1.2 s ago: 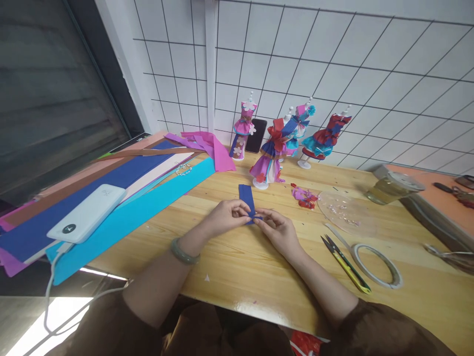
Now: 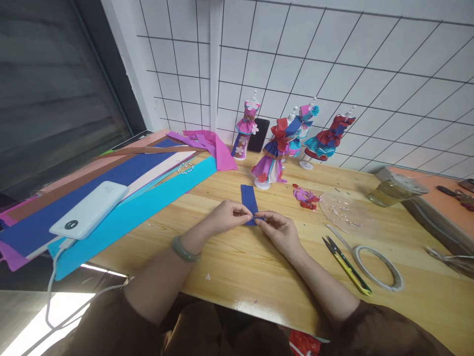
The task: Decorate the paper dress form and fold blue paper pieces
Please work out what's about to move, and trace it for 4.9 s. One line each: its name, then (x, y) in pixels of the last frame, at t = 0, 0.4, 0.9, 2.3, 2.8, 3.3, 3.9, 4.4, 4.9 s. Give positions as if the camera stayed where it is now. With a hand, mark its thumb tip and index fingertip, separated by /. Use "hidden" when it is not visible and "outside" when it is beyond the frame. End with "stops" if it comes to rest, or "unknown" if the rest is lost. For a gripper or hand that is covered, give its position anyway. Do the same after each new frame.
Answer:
left hand: (252, 218)/(254, 220) (251, 215)/(252, 213) (252, 219)/(254, 214) (253, 219)/(254, 217) (251, 218)/(253, 215) (249, 215)/(252, 211) (247, 215)/(252, 213) (250, 216)/(250, 211) (252, 219)/(253, 214)

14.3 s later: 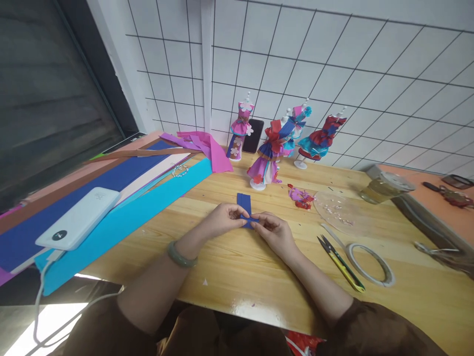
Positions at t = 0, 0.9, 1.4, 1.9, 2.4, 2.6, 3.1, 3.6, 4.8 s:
right hand: (253, 224)/(251, 218) (253, 220)/(249, 217) (253, 218)/(248, 216) (251, 220)/(246, 217) (251, 220)/(247, 217) (252, 219)/(247, 217) (252, 217)/(248, 216) (260, 214)/(252, 214) (254, 217)/(250, 218)

